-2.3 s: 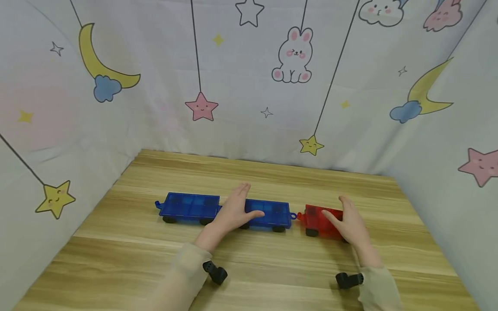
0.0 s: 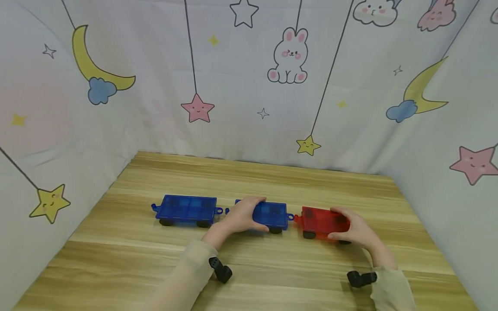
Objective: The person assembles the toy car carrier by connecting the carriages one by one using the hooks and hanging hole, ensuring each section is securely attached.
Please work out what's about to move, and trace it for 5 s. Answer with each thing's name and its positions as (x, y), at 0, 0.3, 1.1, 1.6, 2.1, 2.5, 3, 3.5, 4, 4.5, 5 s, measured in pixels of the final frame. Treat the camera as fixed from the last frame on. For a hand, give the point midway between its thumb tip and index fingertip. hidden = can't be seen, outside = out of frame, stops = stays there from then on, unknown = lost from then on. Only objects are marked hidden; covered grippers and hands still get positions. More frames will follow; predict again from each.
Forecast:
right hand: (323, 219) (323, 219) (319, 219) (318, 218) (317, 218) (317, 218) (318, 218) (318, 218) (306, 207) (284, 205) (267, 208)

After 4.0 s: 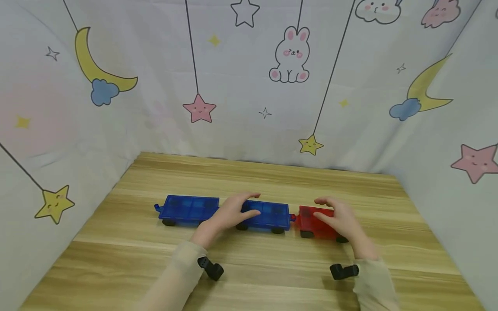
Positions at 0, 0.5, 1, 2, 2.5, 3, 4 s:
left hand: (256, 202) (229, 199) (209, 201) (202, 206) unknown
right hand: (308, 207) (286, 204) (269, 208) unknown

